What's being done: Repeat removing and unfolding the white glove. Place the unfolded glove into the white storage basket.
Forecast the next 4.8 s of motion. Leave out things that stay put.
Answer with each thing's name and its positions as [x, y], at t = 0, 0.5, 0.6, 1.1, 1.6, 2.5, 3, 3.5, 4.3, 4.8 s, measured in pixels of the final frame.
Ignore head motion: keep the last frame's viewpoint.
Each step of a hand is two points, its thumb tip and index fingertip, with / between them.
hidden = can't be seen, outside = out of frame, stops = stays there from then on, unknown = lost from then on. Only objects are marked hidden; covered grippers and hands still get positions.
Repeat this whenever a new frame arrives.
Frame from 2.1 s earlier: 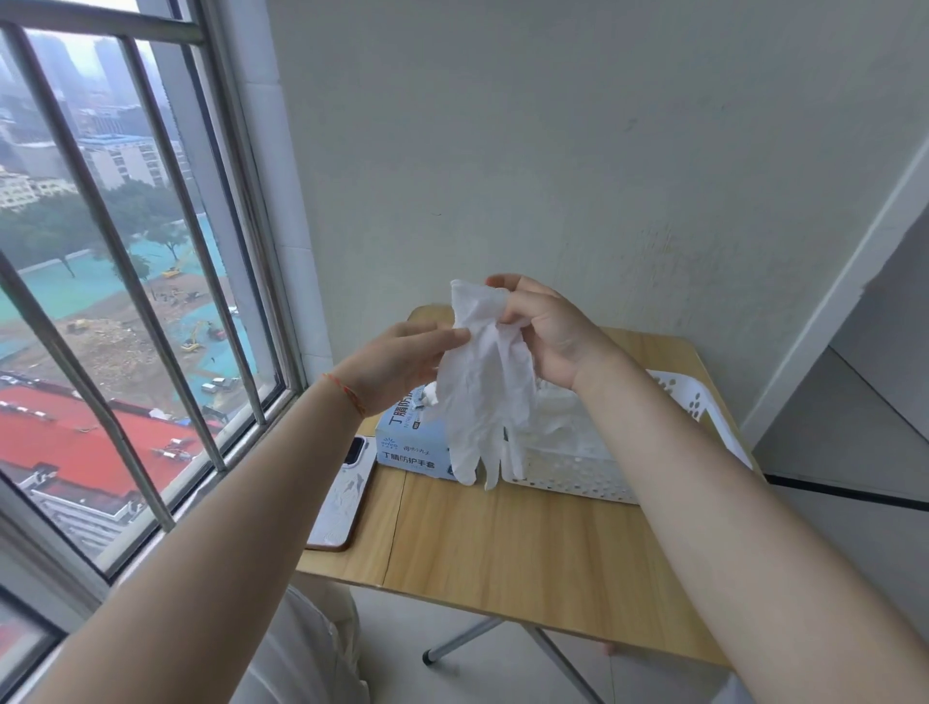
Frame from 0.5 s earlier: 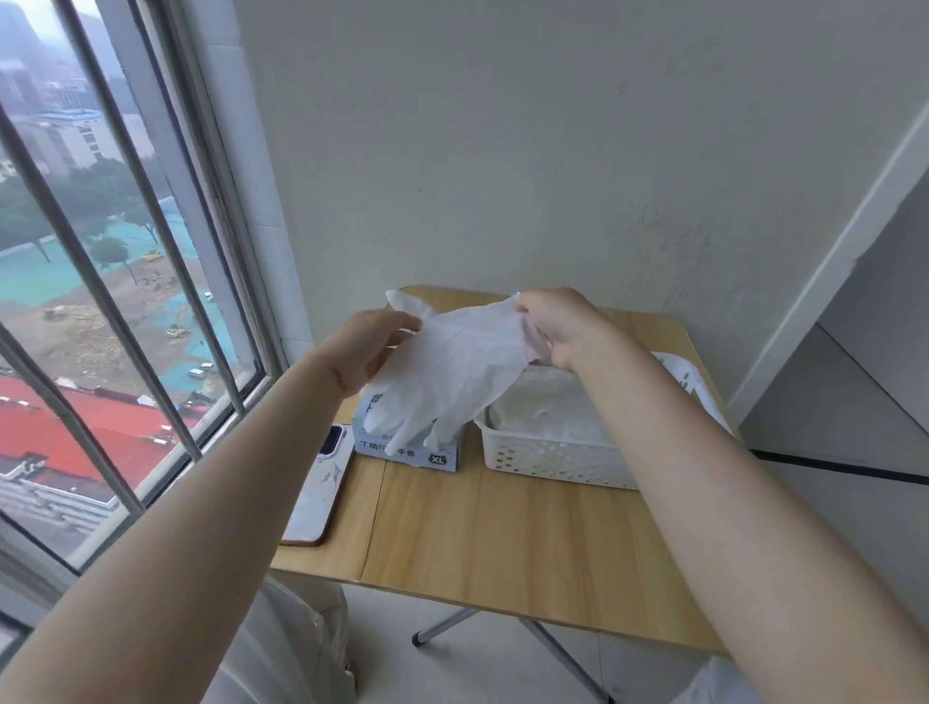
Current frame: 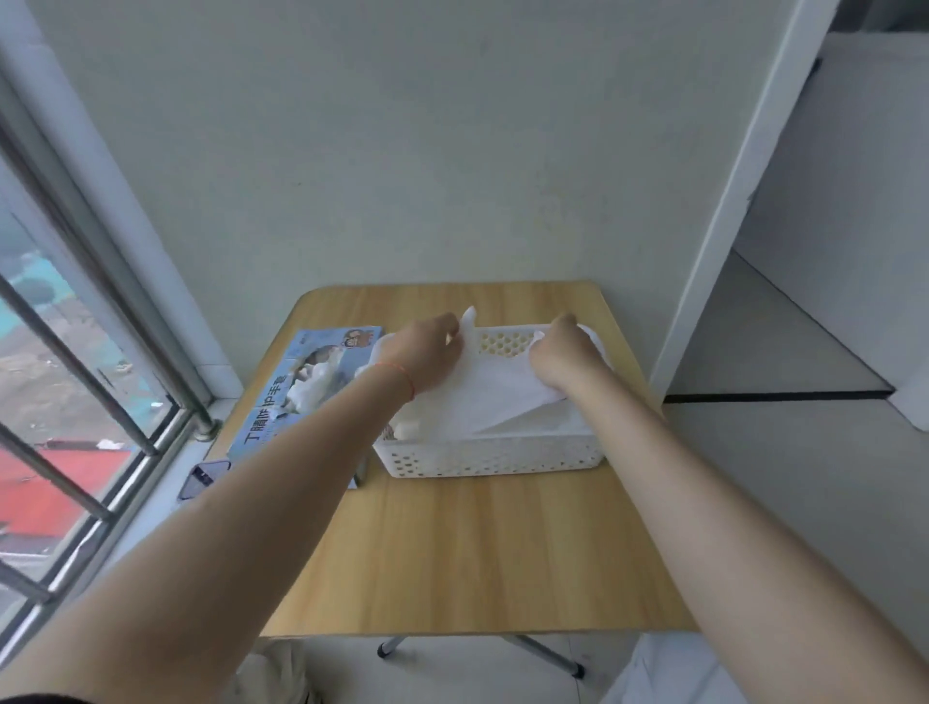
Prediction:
white disposable glove: [476, 392] [507, 402] [506, 402] [418, 409] [418, 409] [418, 409] [418, 409] [418, 409] [418, 409] hidden
white disposable glove: [315, 383] [315, 383] [315, 383] [315, 383] [306, 383] [279, 335] [288, 375] [300, 392] [314, 405] [415, 378]
left hand: [462, 325]/[455, 340] [503, 430]/[490, 376] [492, 431]/[485, 371] [340, 347]/[340, 351] [295, 356]/[294, 359] [272, 314]/[283, 292] [285, 348]/[287, 335] [286, 425]/[313, 387] [268, 393]/[297, 397] [396, 341]/[399, 356]
right hand: [547, 342]/[567, 326] [566, 363]/[564, 335] [561, 367]/[561, 336] [417, 338]/[411, 342] [306, 356]/[318, 359] [280, 249]/[283, 256] [263, 301]/[304, 324] [310, 307]/[314, 314] [341, 304]/[337, 314] [490, 350]/[473, 350]

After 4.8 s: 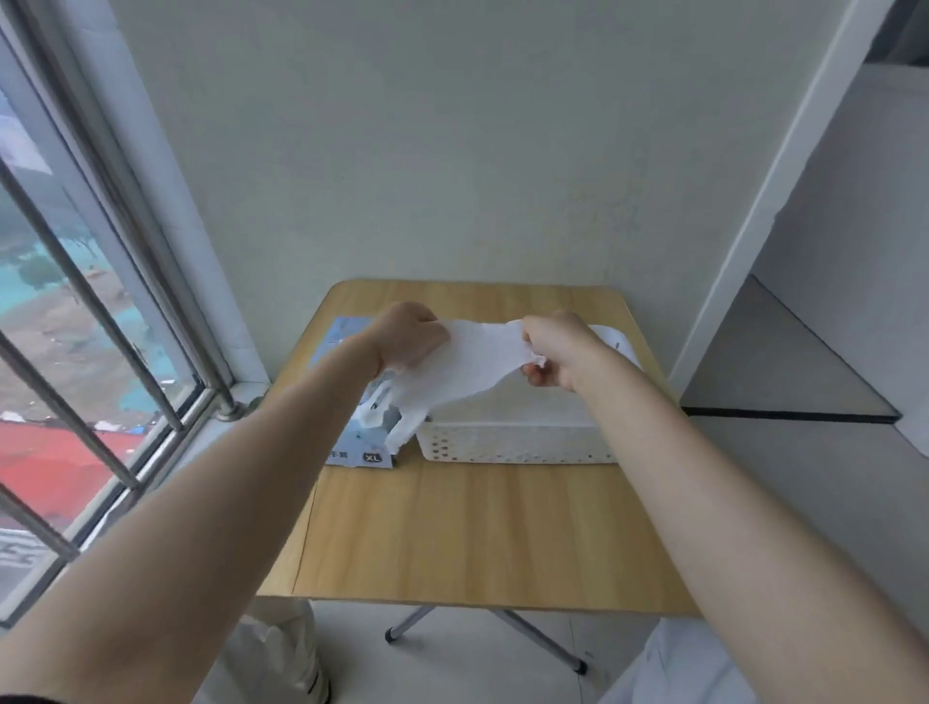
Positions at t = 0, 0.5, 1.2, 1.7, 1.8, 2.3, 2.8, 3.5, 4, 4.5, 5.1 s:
white disposable glove: [454, 367] [523, 388] [558, 387] [558, 387] [558, 387] [558, 387] [558, 387] [558, 387] [558, 387] hidden hidden
white disposable glove: hidden [355, 371] [355, 371] [353, 334] [354, 341] [356, 354] [319, 305] [311, 355] [321, 404] [369, 374] [541, 381]
left hand: [438, 331]/[440, 345] [513, 344]/[505, 328] [380, 337]/[368, 326] [335, 301]/[338, 303] [340, 309]/[337, 309] [353, 323]/[348, 331] [309, 247]/[324, 263] [314, 306]/[329, 315] [341, 368]/[348, 366] [384, 329]/[382, 339] [499, 336]/[501, 324]
right hand: [530, 344]/[515, 343] [601, 359]/[595, 323] [451, 334]/[444, 338] [351, 309]/[374, 284] [360, 311]/[371, 298] [344, 339]/[374, 333] [334, 251]/[356, 278] [368, 273]/[367, 274] [371, 273]/[386, 269] [459, 315]/[452, 321] [598, 350]/[606, 318]

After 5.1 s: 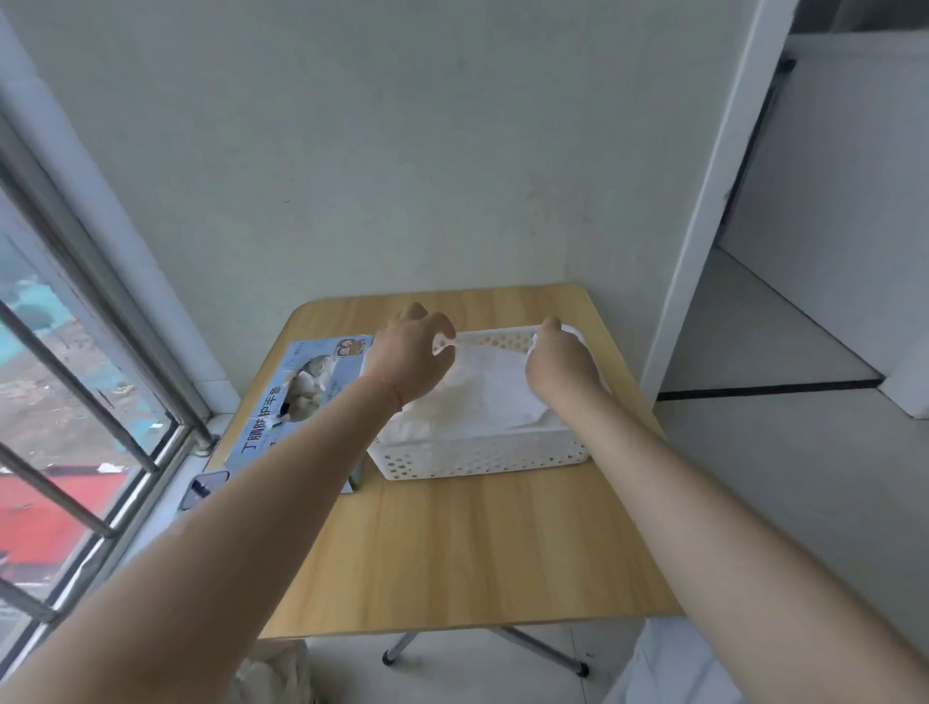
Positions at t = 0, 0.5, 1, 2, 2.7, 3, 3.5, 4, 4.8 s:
white disposable glove: [476, 392] [502, 404] [405, 411] stops
white disposable glove: [308, 386] [308, 386] [301, 389] [285, 394] [280, 392] [287, 390] [288, 401] [289, 384] [294, 386]
left hand: [449, 346]/[451, 333] [475, 429]/[484, 386] [370, 345]/[379, 343] [322, 442]/[280, 361] [324, 442]/[289, 353] [321, 441]/[282, 364] [323, 447]/[284, 361] [317, 446]/[283, 374] [325, 445]/[294, 369]
right hand: [550, 349]/[556, 316] [551, 382]/[538, 337] [447, 344]/[438, 333] [292, 352]/[300, 356] [287, 348]/[287, 358] [295, 350]/[298, 359] [287, 392]/[301, 380] [309, 328]/[315, 350] [289, 331]/[295, 337]

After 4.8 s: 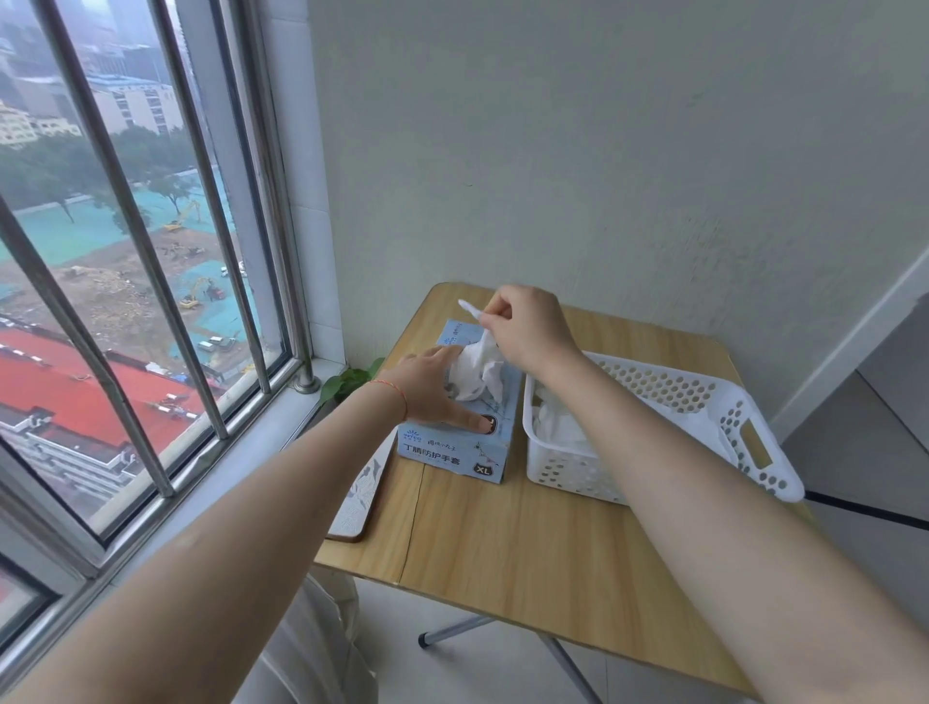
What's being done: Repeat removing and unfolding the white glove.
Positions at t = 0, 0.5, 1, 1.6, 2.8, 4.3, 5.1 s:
white disposable glove: [478, 364] [488, 353] [481, 358] [524, 296] [548, 359] [557, 392] [555, 405]
white disposable glove: hidden hidden hidden [472, 363] [480, 369] [445, 370] [445, 370]
left hand: [490, 428]/[461, 346] [482, 365]/[464, 340] [458, 316]/[458, 323] [468, 379]/[448, 342] [463, 343]/[483, 342] [545, 329]/[543, 327] [519, 380]/[516, 385]
right hand: [487, 313]/[489, 320] [505, 298]/[503, 305] [498, 335]/[503, 338] [553, 244]/[550, 246] [570, 325]/[558, 311] [546, 317]/[549, 325] [536, 304]/[538, 321]

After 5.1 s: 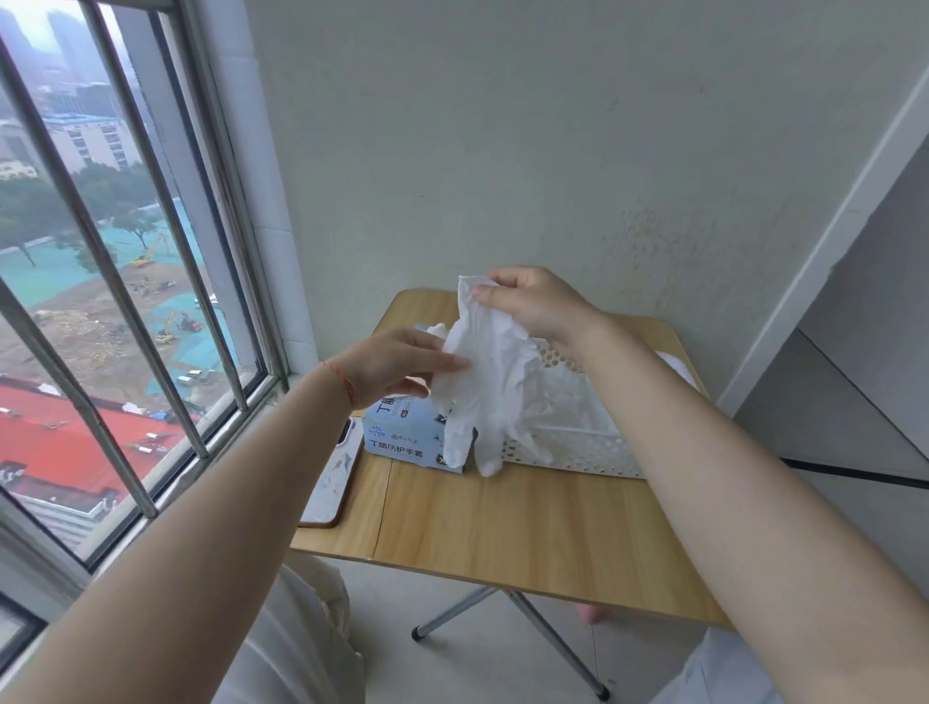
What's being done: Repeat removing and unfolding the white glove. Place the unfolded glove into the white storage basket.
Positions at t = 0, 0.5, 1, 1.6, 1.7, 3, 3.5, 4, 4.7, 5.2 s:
white disposable glove: [489, 377] [453, 356] [464, 357] [600, 396] [612, 399] stops
white disposable glove: [410, 369] [410, 369] [410, 369] [410, 369] [410, 369] [446, 373] [432, 348] [434, 344] [448, 340] [474, 334]
left hand: [465, 363]/[465, 370] [445, 371]/[450, 377] [449, 323]/[454, 336] [563, 354]/[546, 357] [580, 368]/[560, 363] [461, 416]/[450, 353] [438, 368]/[436, 336] [407, 342]/[412, 341] [434, 372]/[425, 350] [445, 385]/[426, 373]
right hand: [473, 294]/[476, 310] [478, 269]/[491, 278] [528, 340]/[510, 344] [647, 368]/[651, 351] [651, 374]/[656, 347] [467, 358]/[461, 368] [457, 329]/[455, 342] [479, 301]/[472, 305] [499, 301]/[490, 303] [491, 274]/[506, 279]

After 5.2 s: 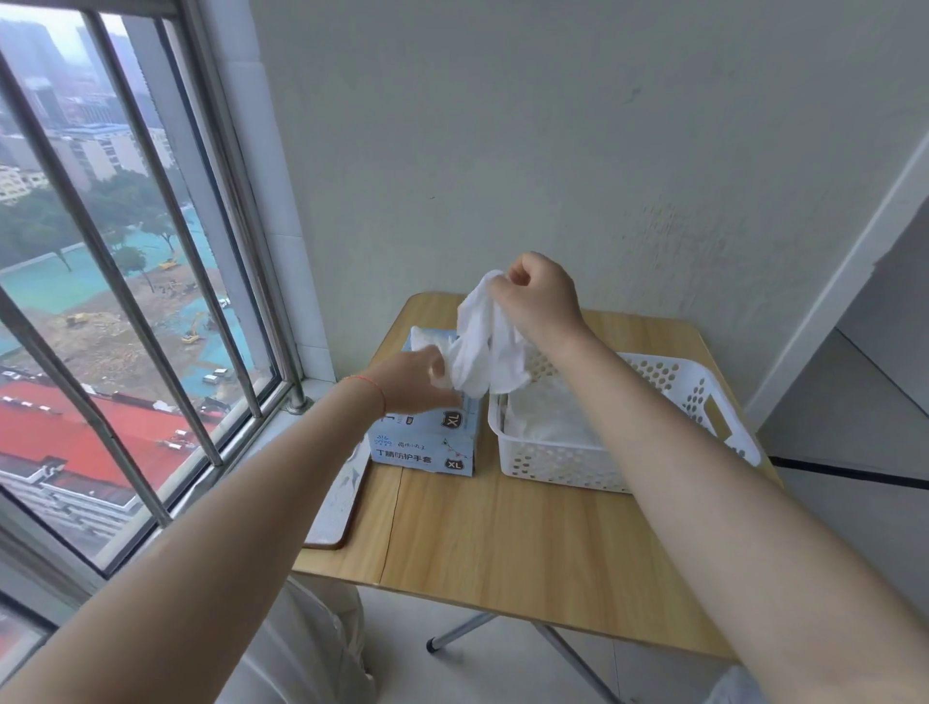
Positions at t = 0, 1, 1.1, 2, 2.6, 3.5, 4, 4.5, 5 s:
white disposable glove: [486, 341] [472, 403] [486, 418] [464, 378] [539, 393] [656, 421] [602, 417] [602, 417] [654, 422]
left hand: [455, 397]/[436, 384] [467, 418]/[446, 404] [484, 393]/[463, 357] [446, 366]/[458, 378] [516, 338]/[511, 354] [602, 446]/[610, 394] [517, 333]/[522, 325] [574, 384]/[575, 382] [602, 445]/[595, 402]
right hand: [502, 282]/[517, 287] [496, 335]/[493, 322] [489, 349]/[478, 334] [499, 272]/[499, 284] [597, 366]/[587, 368] [683, 407]/[675, 371] [616, 370]/[601, 346] [638, 371]/[623, 347] [681, 387]/[664, 361]

